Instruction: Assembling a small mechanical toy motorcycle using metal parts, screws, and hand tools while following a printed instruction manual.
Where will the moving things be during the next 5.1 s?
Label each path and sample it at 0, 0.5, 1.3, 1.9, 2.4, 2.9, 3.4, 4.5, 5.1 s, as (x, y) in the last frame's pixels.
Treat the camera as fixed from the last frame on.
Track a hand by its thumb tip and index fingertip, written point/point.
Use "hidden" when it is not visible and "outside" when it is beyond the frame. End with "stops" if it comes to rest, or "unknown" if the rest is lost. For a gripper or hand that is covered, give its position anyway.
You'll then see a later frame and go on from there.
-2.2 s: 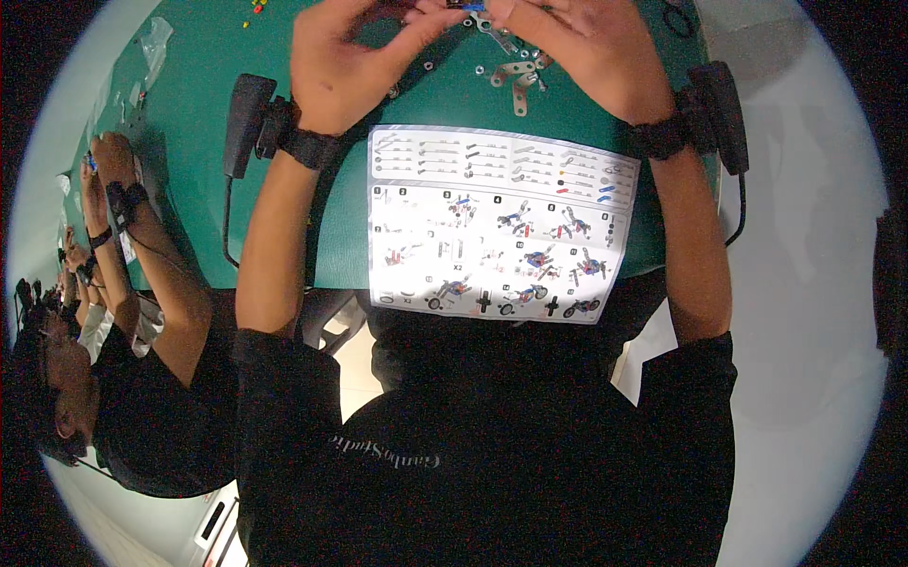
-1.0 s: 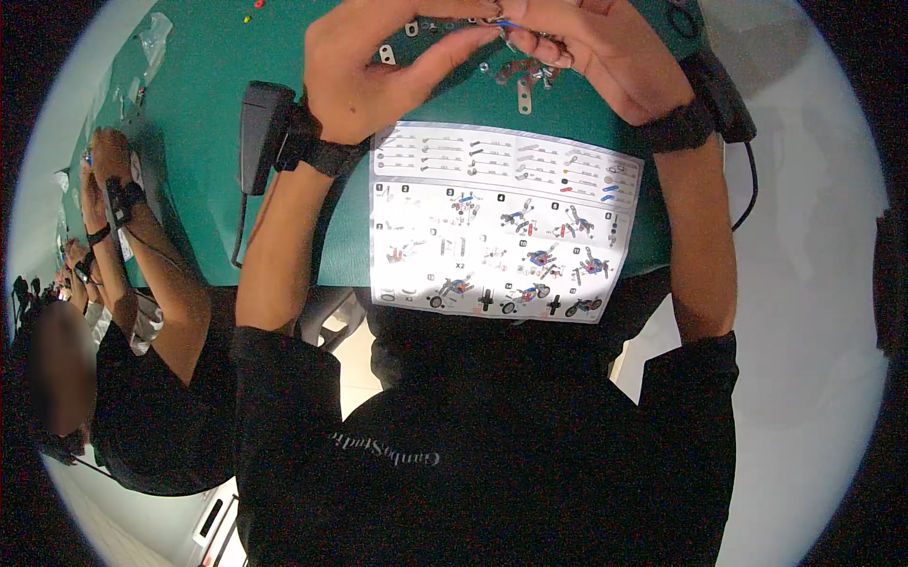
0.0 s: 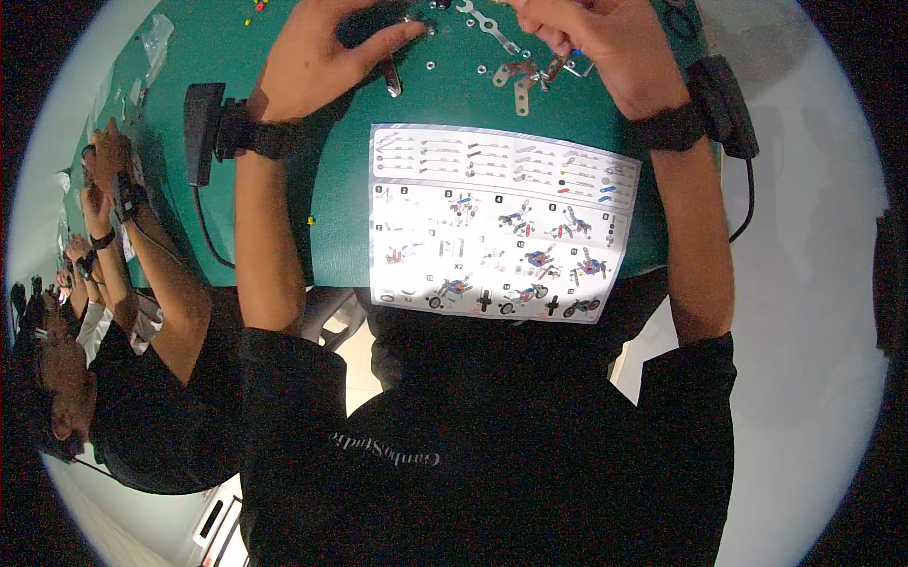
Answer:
small metal motorcycle subassembly with blue piece: (516, 3) (502, 5) (478, 9) (475, 11) (478, 12) (488, 6) stops
left hand: (427, 36)/(431, 4) (429, 14)/(437, 5) (448, 25)/outside (451, 29)/(454, 11) (456, 33)/(458, 16) (463, 33)/(473, 3) (467, 29)/outside (458, 2)/(463, 10) (460, 7)/(468, 14)
right hand: (522, 15)/(514, 26) (528, 18)/(521, 20) (513, 23)/(506, 21) (508, 28)/(507, 26) (507, 32)/(501, 26) (521, 24)/(508, 22) (523, 19)/(510, 19) (533, 14)/(521, 9) (521, 16)/(508, 14)

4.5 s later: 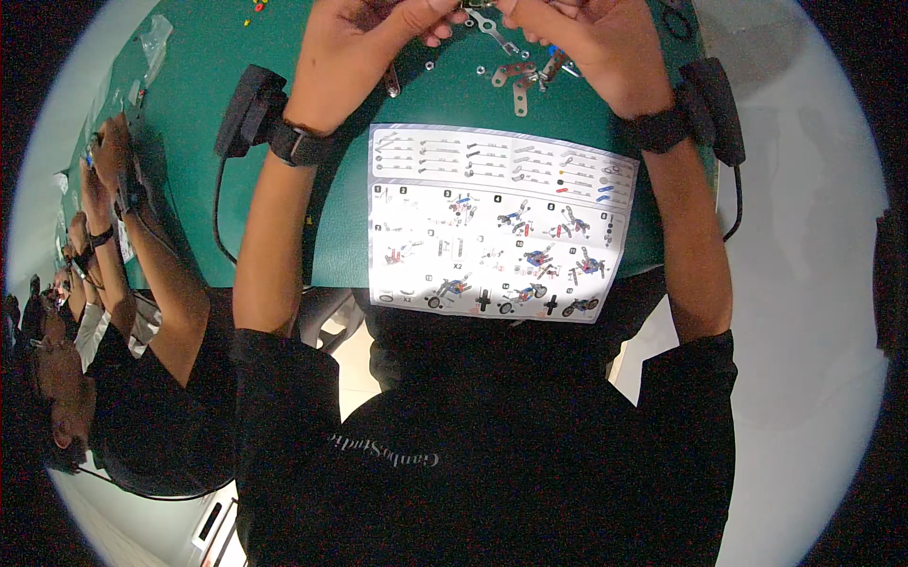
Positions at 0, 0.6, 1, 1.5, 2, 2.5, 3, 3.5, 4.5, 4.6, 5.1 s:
small metal motorcycle subassembly with blue piece: (478, 3) (472, 4) (472, 5) (480, 6) (476, 10) (481, 10) (464, 3) (458, 5) (446, 6) (445, 6) hidden
left hand: (440, 7)/(445, 14) (442, 12)/(451, 18) (442, 9)/(447, 17) (453, 14)/(468, 6) (452, 15)/(470, 9) (456, 12)/(476, 5) (457, 32)/outside (450, 35)/(456, 5) (422, 12)/outside (422, 13)/outside (422, 24)/(425, 8)
right hand: (513, 16)/(502, 12) (501, 18)/(490, 16) (500, 21)/(488, 17) (507, 22)/(496, 23) (499, 29)/(492, 25) (504, 28)/(498, 25) (493, 17)/(483, 17) (494, 17)/(479, 16) outside outside outside

